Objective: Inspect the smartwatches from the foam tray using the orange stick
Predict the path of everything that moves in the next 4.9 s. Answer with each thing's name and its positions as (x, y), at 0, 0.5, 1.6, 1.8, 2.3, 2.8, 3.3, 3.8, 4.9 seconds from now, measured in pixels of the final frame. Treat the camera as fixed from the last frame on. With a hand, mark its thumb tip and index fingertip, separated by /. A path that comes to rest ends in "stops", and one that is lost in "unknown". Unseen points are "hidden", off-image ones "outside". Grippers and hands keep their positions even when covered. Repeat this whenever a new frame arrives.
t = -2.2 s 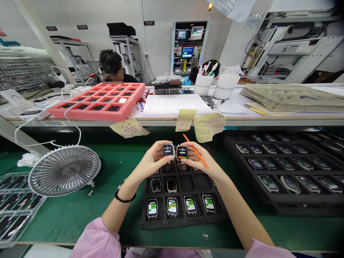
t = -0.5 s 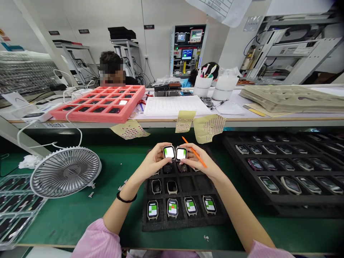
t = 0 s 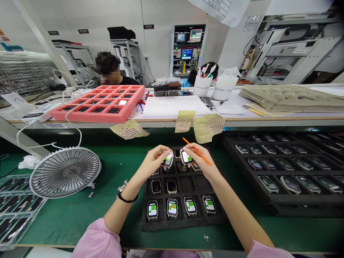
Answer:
silver square smartwatch: (168, 159) (169, 156) (170, 156) (170, 153) (165, 156) (165, 153) (164, 153) (167, 151) (177, 160)
left hand: (173, 151)/(172, 154) (173, 155)/(173, 151) (171, 154)/(173, 149) (173, 158)/(173, 148) (169, 149)/(168, 151) (172, 157)/(169, 148) (168, 149)/(168, 148) (171, 155)/(170, 143) (179, 165)/(181, 151)
right hand: (184, 149)/(184, 152) (181, 160)/(180, 150) (181, 155)/(182, 151) (181, 160)/(182, 149) (182, 155)/(182, 149) (183, 154)/(182, 150) (182, 154)/(181, 150) (182, 154)/(181, 150) (182, 149)/(176, 151)

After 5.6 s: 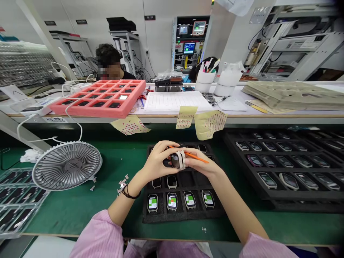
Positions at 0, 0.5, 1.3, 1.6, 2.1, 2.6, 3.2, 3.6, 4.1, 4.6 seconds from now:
orange stick: (190, 155) (193, 157) (227, 168) (226, 169) (225, 171) (221, 167) (195, 156) (195, 154) (199, 152) (202, 152)
silver square smartwatch: (177, 161) (177, 163) (175, 160) (176, 160) (177, 160) (177, 160) (174, 157) (176, 154) (172, 150) (178, 158)
silver square smartwatch: (183, 160) (183, 162) (181, 159) (181, 159) (182, 159) (182, 159) (180, 154) (182, 153) (183, 150) (188, 150)
left hand: (180, 165)/(183, 151) (180, 166)/(185, 153) (177, 167)/(182, 150) (176, 166)/(181, 149) (176, 166)/(182, 150) (177, 166)/(181, 150) (178, 161)/(180, 148) (183, 162)/(180, 146) (175, 157)/(173, 143) (179, 165)/(182, 153)
right hand: (182, 162)/(173, 152) (182, 164)/(175, 153) (221, 161)/(196, 167) (213, 160)/(191, 167) (212, 162)/(190, 169) (208, 157)/(189, 168) (176, 157)/(191, 160) (180, 154)/(194, 159) (184, 149)/(196, 156) (188, 150)/(202, 158)

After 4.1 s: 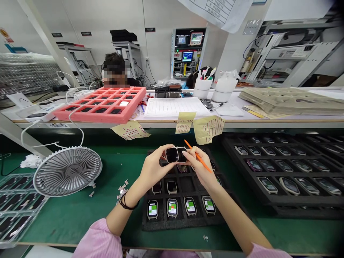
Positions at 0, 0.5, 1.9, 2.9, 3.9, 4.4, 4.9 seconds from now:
orange stick: (198, 156) (202, 156) (223, 177) (213, 161) (198, 152) stops
silver square smartwatch: (171, 155) (178, 163) (185, 184) stops
silver square smartwatch: (182, 155) (187, 155) (202, 182) stops
silver square smartwatch: (153, 209) (153, 209) (155, 208) (158, 212) (173, 160) stops
silver square smartwatch: (218, 182) hidden (217, 179) (200, 163) (185, 155) stops
left hand: (175, 161)/(173, 147) (179, 170)/(182, 158) (156, 206)/(155, 201) (156, 224)/(161, 204) (174, 154)/(174, 153) (176, 156)/(175, 153) (173, 153)/(174, 152)
right hand: (184, 153)/(195, 160) (188, 155)/(201, 162) (215, 172)/(213, 177) (202, 163)/(197, 156) (187, 154)/(182, 148) stops

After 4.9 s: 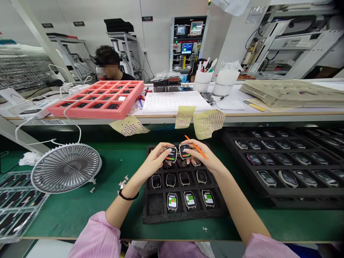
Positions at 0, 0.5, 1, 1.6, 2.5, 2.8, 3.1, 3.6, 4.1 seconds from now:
left hand: (173, 149)/(174, 148) (175, 164)/(175, 147) (176, 157)/(172, 146) (174, 149)/(172, 147) (173, 154)/(171, 144) (171, 148)/(171, 145) (174, 151)/(171, 146) (172, 148)/(172, 149) (174, 153)/(171, 146)

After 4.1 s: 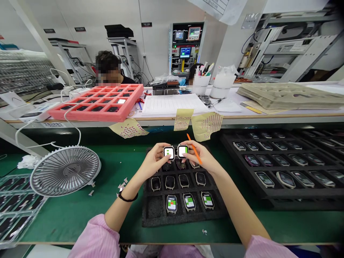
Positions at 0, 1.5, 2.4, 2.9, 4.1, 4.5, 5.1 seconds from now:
orange stick: (194, 149) (196, 147) (195, 147) (194, 148) (192, 160) (192, 161) (207, 151)
silver square smartwatch: (169, 153) (168, 156) (166, 155) (167, 151) (174, 162) (175, 162) (172, 160)
silver square smartwatch: (183, 151) (187, 152) (185, 152) (184, 152) (181, 161) (181, 161) (177, 158)
left hand: (173, 155)/(170, 148) (170, 149)/(170, 150) (169, 148)/(168, 150) (173, 155)/(169, 145) (182, 168)/(182, 154) (180, 168)/(182, 154) (178, 166)/(177, 151)
right hand: (182, 154)/(180, 146) (182, 151)/(184, 148) (183, 150)/(182, 146) (183, 148)/(181, 147) (180, 163)/(170, 155) (178, 164)/(171, 154) (213, 142)/(188, 145)

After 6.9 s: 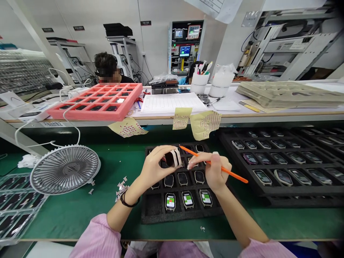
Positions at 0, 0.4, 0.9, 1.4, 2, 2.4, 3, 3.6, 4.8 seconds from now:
orange stick: (213, 164) (195, 166) (198, 170) (217, 171) (212, 186) (198, 194) (200, 186) (197, 148) (197, 148)
silver square smartwatch: (173, 158) (171, 175) (172, 182) (154, 196) (154, 206) (151, 205) stops
silver square smartwatch: (178, 157) (180, 165) (183, 169) (203, 169) (216, 176) (216, 176) (216, 176) hidden hidden
silver square smartwatch: (170, 202) (170, 202) (170, 202) (170, 202) (170, 202) (172, 200) (172, 200) (172, 161) (170, 157)
silver square smartwatch: (188, 200) (188, 200) (188, 200) (188, 200) (188, 200) (187, 201) (189, 192) (185, 155) (184, 153)
left hand: (177, 164)/(178, 150) (181, 177)/(180, 154) (183, 182)/(181, 163) (161, 198)/(158, 182) (161, 203)/(163, 199) (178, 198)/(172, 196) (173, 189)/(175, 189) (176, 157)/(179, 150) (172, 152)/(177, 148)
right hand: (210, 153)/(191, 165) (177, 168)/(192, 169) (183, 169)/(196, 174) (204, 166)/(216, 175) (201, 182)/(209, 190) (191, 188)/(186, 188) (190, 181)/(184, 184) (187, 147)/(180, 146) (185, 150)/(180, 146)

